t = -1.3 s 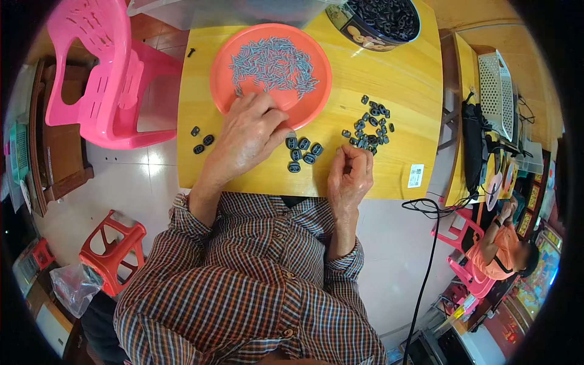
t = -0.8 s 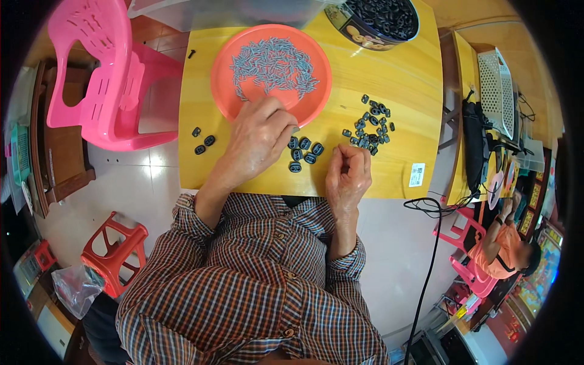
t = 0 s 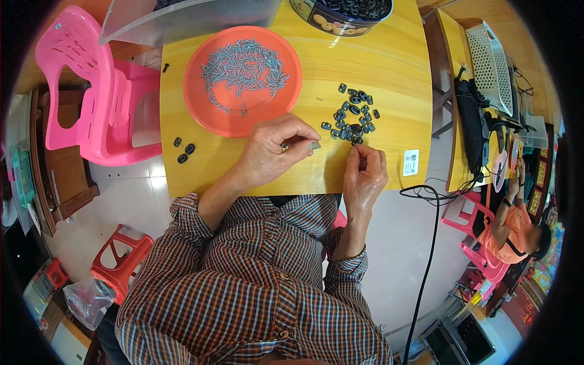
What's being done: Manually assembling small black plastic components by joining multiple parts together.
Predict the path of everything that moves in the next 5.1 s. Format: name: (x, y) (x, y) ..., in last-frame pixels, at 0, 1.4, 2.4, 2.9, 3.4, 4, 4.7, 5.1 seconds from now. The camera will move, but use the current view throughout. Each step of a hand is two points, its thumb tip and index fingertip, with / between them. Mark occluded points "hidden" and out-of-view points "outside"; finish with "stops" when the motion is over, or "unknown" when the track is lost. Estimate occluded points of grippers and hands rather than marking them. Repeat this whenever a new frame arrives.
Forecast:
small black plastic insert: (357, 141) (336, 142) (334, 143) stops
left hand: (310, 146)/(313, 140) (319, 145)/(325, 140) (319, 142)/(326, 136) (316, 142)/(323, 134) unknown
right hand: (357, 150)/(358, 149) (348, 145)/(340, 151) (339, 148)/(334, 153) (334, 149)/(329, 154) stops

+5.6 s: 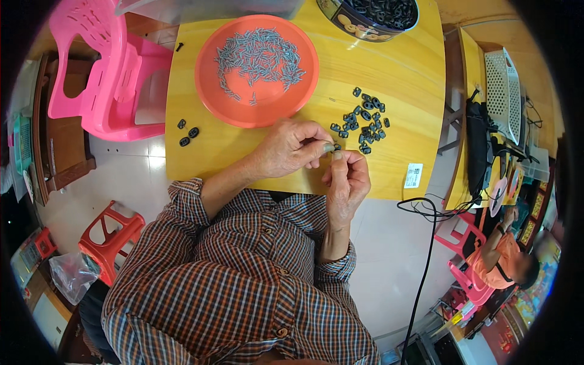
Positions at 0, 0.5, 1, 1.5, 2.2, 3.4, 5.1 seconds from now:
left hand: (325, 143)/(326, 144) (325, 138)/(331, 138) (326, 140)/(329, 140) (326, 140)/(329, 143) (327, 141)/(329, 143) (327, 142)/(332, 142) (353, 113)/(364, 110)
right hand: (340, 152)/(337, 158) (347, 152)/(341, 157) (346, 151)/(340, 154) (346, 151)/(341, 156) (346, 148)/(340, 155) (347, 148)/(342, 153) (377, 149)/(371, 152)

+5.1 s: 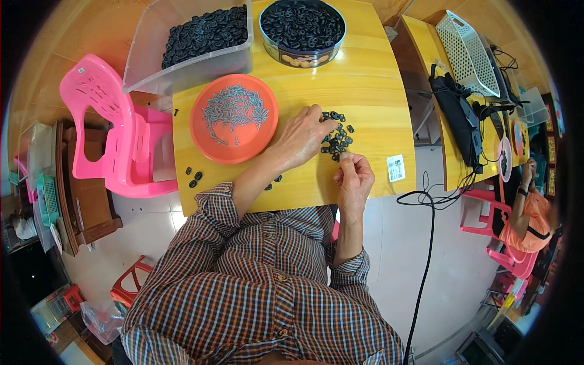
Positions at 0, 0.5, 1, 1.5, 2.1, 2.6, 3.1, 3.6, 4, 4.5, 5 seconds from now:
black oval plastic shell: hidden (322, 132) (319, 136) (321, 142) (321, 139) (320, 141) (323, 147) (324, 148) stops
left hand: (319, 132)/(328, 126) (316, 131)/(321, 127) (316, 138)/(325, 130) (316, 148)/(325, 135) (314, 143)/(328, 134) (313, 143)/(326, 135) (317, 156)/(325, 140) (318, 156)/(326, 141) stops

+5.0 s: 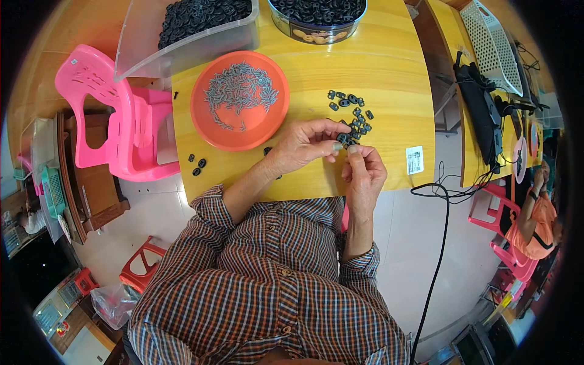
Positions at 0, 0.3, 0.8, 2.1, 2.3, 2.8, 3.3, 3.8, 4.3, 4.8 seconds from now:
black oval plastic shell: (342, 139) (342, 140) (341, 141) (336, 142) (335, 143) (334, 144) (334, 147) (332, 151) (334, 148) (303, 160)
left hand: (336, 146)/(347, 130) (336, 148)/(348, 131) (337, 148)/(348, 135) (334, 147)/(346, 134) (333, 149)/(344, 138) (332, 148)/(344, 137) (332, 150)/(343, 141) (332, 154)/(344, 147) (336, 153)/(345, 141) (301, 155)/(310, 147)
right hand: (355, 148)/(352, 153) (353, 148)/(350, 153) (353, 148)/(350, 153) (349, 150)/(346, 153) (349, 150)/(347, 153) (349, 150)/(347, 154) (348, 151)/(343, 157) (345, 152)/(340, 160) (354, 148)/(346, 155) (322, 160)/(320, 168)

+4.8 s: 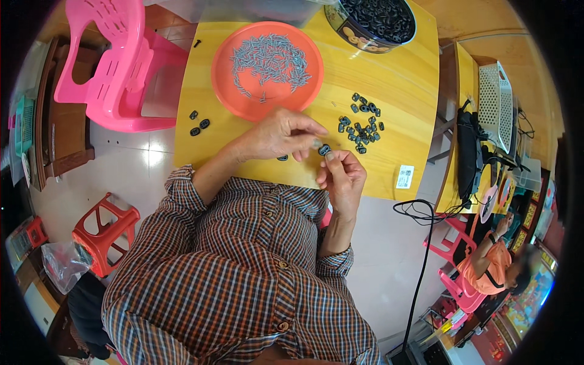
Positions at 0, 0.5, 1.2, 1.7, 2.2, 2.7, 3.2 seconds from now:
black oval plastic shell: (324, 150) (295, 149) (294, 148) hidden hidden hidden hidden
small metal spring: hidden (339, 143) (329, 143) (321, 142) (325, 149) hidden hidden
left hand: (315, 144)/(324, 139) (302, 112)/(309, 106) (300, 114)/(306, 107) (309, 138)/(318, 132) (315, 151)/(317, 145) (318, 136)/(320, 140) (317, 127)/(321, 132)
right hand: (332, 154)/(327, 161) (305, 152)/(307, 157) (338, 107)/(341, 108) (325, 144)/(320, 153) (330, 150)/(323, 158) (353, 136)/(357, 132) (358, 134)/(361, 133)

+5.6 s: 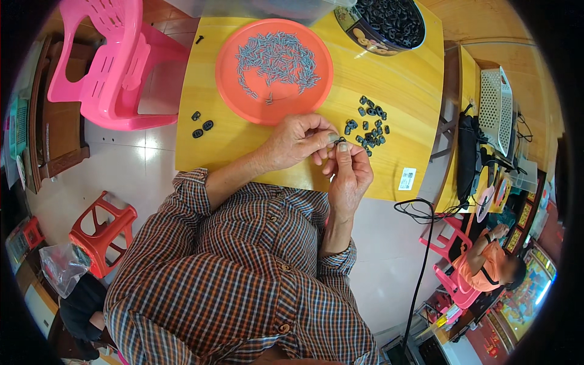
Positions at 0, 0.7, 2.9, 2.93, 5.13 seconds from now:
small black plastic insert: (340, 141) (340, 142) (335, 142) (335, 142) (363, 158)
left hand: (331, 134)/(334, 136) (331, 137)/(335, 139) (279, 96)/(283, 90) (275, 93)/(278, 88) (362, 113)/(365, 108)
right hand: (345, 146)/(338, 148) (346, 144)/(340, 148) (343, 145)/(339, 145) (342, 144)/(338, 145) (367, 161)/(362, 161)

